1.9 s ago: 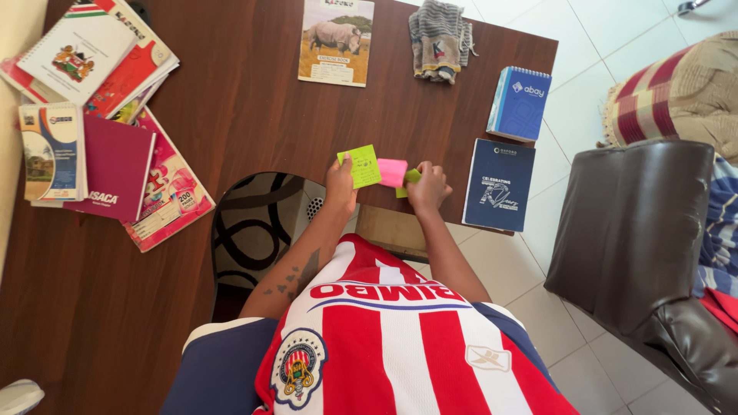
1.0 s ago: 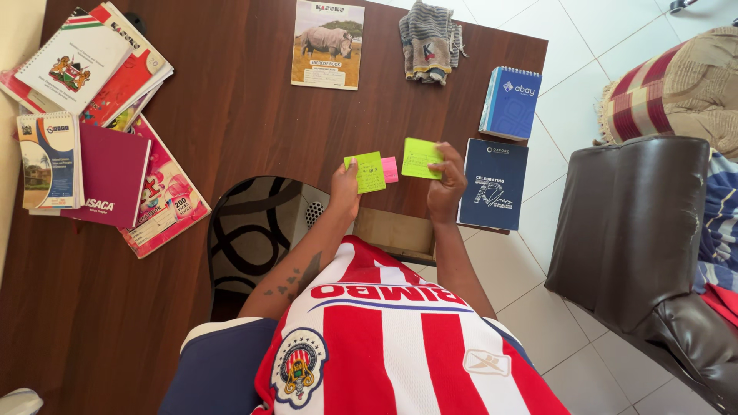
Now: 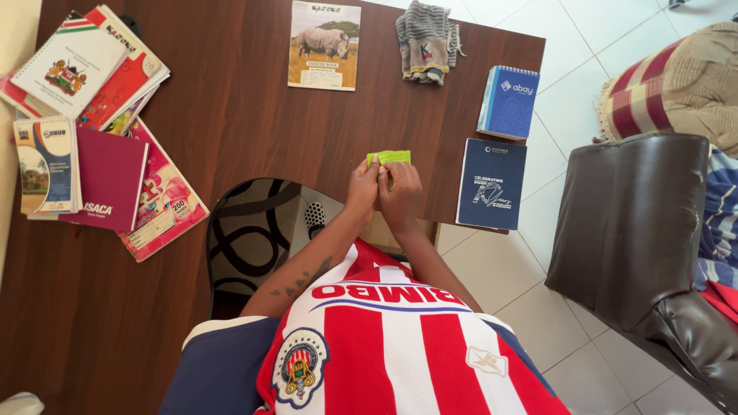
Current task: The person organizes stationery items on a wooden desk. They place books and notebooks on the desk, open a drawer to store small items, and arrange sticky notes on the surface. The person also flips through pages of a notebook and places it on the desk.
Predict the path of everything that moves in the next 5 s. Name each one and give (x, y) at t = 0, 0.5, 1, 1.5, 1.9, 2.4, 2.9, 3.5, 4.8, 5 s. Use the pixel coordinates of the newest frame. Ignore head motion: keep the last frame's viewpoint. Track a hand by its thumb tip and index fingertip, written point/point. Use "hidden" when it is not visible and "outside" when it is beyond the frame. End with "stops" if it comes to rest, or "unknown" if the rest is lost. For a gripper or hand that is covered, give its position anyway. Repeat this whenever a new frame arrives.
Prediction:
green sticky notes: (375, 160) (379, 170) (391, 175) (414, 189) (409, 191) (335, 168) (369, 170) (392, 165) (387, 173) (384, 176)
pink sticky note: (379, 171) (379, 171) (379, 171) (379, 171) (379, 171) (373, 183) (403, 170) (415, 166) (411, 173) (406, 175)
left hand: (374, 157)/(387, 160) (365, 161)/(378, 160) (381, 171)/(387, 164) (397, 194)/(404, 189) (397, 190)/(399, 183) (328, 171)/(330, 163) (360, 170)/(367, 163) (388, 173)/(388, 165) (380, 159)/(379, 163) (377, 158)/(375, 155)
right hand: (382, 170)/(385, 170) (405, 165)/(407, 153) (402, 170)/(403, 162) (425, 193)/(423, 185) (418, 191)/(423, 182) (370, 218)/(372, 185) (409, 172)/(407, 167) (411, 167)/(410, 167) (404, 171)/(402, 168) (401, 172)/(399, 170)

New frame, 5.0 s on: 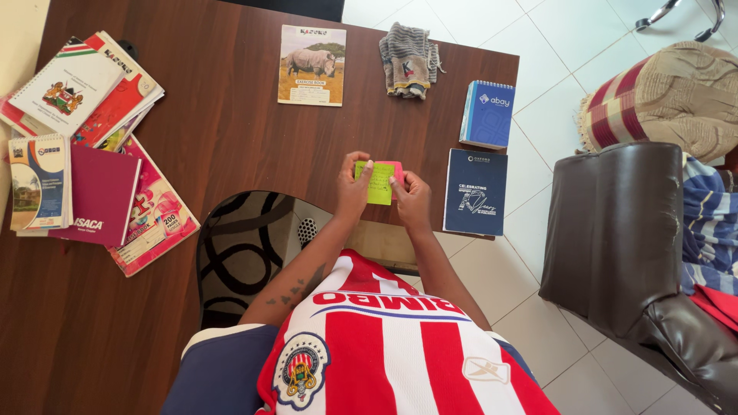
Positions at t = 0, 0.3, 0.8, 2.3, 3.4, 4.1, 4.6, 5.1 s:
green sticky notes: (376, 182) (375, 183) (373, 174) (379, 174) (386, 186) (393, 186) (396, 198) (395, 200)
pink sticky note: (394, 172) (392, 170) (397, 171) (394, 182) hidden (405, 188) (408, 196) (411, 202)
left hand: (369, 164)/(367, 162) (369, 164)/(366, 166) (365, 166)/(365, 170) (375, 169)/(375, 167) (399, 179)/(396, 175) (378, 185)/(385, 179) (382, 198)/(389, 193) (390, 201)/(386, 198)
right hand: (392, 178)/(390, 176) (389, 176)/(387, 176) (396, 171)/(388, 170) (390, 183)/(391, 179) (395, 187)/(400, 190) (406, 192)/(407, 186) (412, 202)/(408, 199) (405, 204)/(405, 199)

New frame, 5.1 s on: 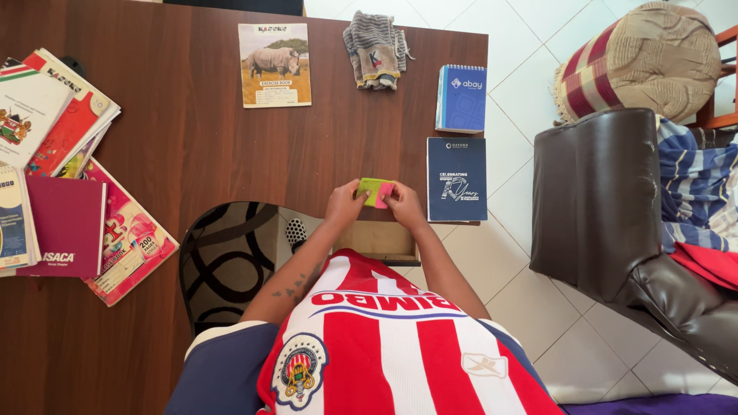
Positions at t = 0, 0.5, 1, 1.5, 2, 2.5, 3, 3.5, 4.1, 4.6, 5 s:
green sticky notes: (371, 191) (373, 199) (386, 212) (389, 214) (383, 215) (364, 217) (337, 224) (337, 211) (337, 211) (331, 205) (332, 198)
pink sticky note: (384, 195) (385, 192) (393, 197) (394, 197) (387, 197) (367, 200) (339, 202) (337, 190) (341, 191) (326, 180) (328, 179)
left hand: (366, 194)/(362, 191) (379, 183)/(377, 179) (382, 195)/(384, 188) (383, 194)/(385, 190) (376, 196)/(377, 190) (356, 200)/(358, 194) (333, 202)/(333, 200) (325, 191)/(326, 189) (324, 186)/(320, 188) (322, 175)/(320, 179) (319, 174)/(318, 178)
right hand: (382, 195)/(381, 190) (384, 197)/(382, 189) (395, 194)/(393, 195) (396, 194)/(394, 197) (389, 196)/(388, 199) (368, 198)/(368, 201) (341, 205)/(345, 205) (350, 194)/(350, 199) (336, 187)/(344, 190) (332, 178)/(336, 182) (343, 174)/(346, 180)

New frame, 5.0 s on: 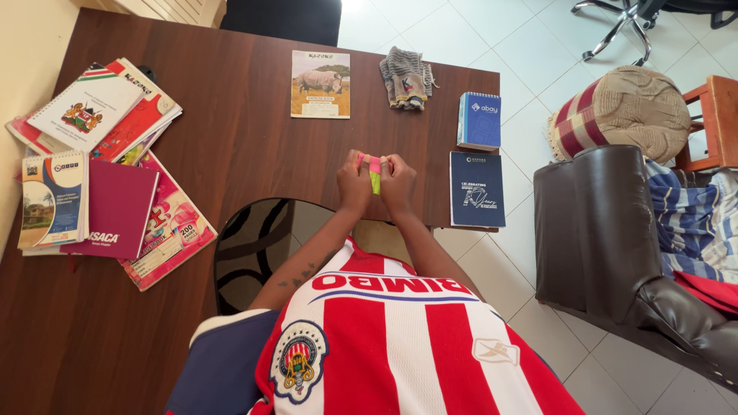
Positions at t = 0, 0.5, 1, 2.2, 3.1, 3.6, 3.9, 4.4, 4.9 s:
green sticky notes: (375, 181) (372, 182) (367, 194) (393, 258) (363, 251) (365, 204) (404, 182) (473, 168) (506, 162)
pink sticky note: (372, 163) (369, 163) (368, 177) (389, 242) (371, 235) (382, 201) (400, 185) (457, 174) (490, 159)
left hand: (366, 157)/(364, 162) (358, 158)/(354, 163) (359, 175)/(356, 178) (380, 243)/(381, 239) (355, 247)/(356, 243) (367, 206)/(358, 201) (407, 191)/(402, 196) (457, 170)/(460, 172) (478, 146)/(477, 128)
right hand: (387, 158)/(387, 165) (375, 165)/(374, 170) (381, 177)/(379, 181) (410, 241)/(408, 244) (377, 239)/(374, 244) (384, 208)/(383, 210) (407, 203)/(411, 201) (472, 176)/(469, 174) (497, 167)/(496, 167)

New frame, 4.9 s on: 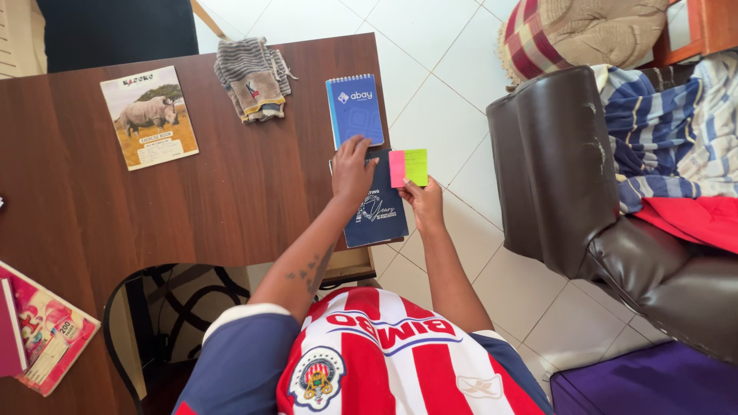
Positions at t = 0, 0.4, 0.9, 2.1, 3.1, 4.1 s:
blue Abay spiral notepad: (355, 111) (358, 111) (365, 108) (366, 95) (362, 108) (341, 171)
left hand: (375, 160)/(368, 140) (364, 146)/(367, 132) (371, 125)/(371, 126) (372, 109)/(371, 110) (357, 135)/(337, 113) (271, 260)/(263, 249)
right hand: (405, 177)/(406, 175) (409, 172)/(409, 170) (403, 163)/(404, 161) (378, 135)/(386, 102) (380, 146)/(397, 104) (266, 270)/(261, 261)

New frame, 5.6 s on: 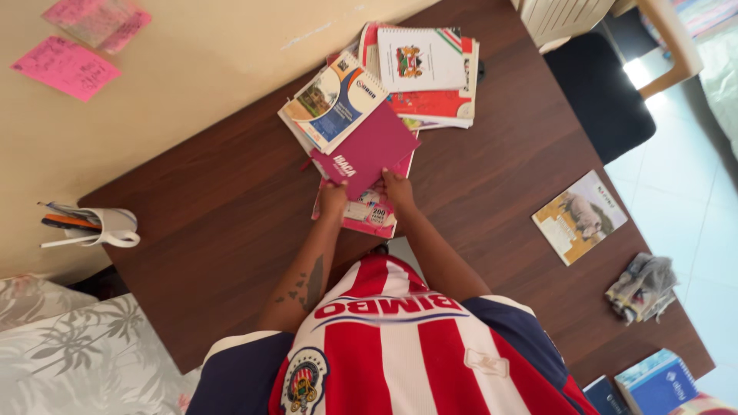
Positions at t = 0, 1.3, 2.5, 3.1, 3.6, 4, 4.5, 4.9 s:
maroon ISACA notebook: (369, 150) (511, 191) (518, 193) (525, 199) (525, 198) (524, 197) (502, 186) (506, 180)
left hand: (346, 180)/(344, 180) (521, 199)/(513, 186) (517, 187)/(513, 178) (525, 190)/(519, 179) (526, 189)/(519, 178) (527, 188)/(521, 176) (520, 191)/(498, 161) (509, 183)/(507, 174)
right hand: (384, 172)/(379, 178) (509, 208)/(508, 198) (527, 213)/(520, 204) (538, 219)/(526, 208) (539, 220)/(525, 209) (534, 218)/(520, 207) (511, 204)/(507, 196) (519, 193)/(523, 187)

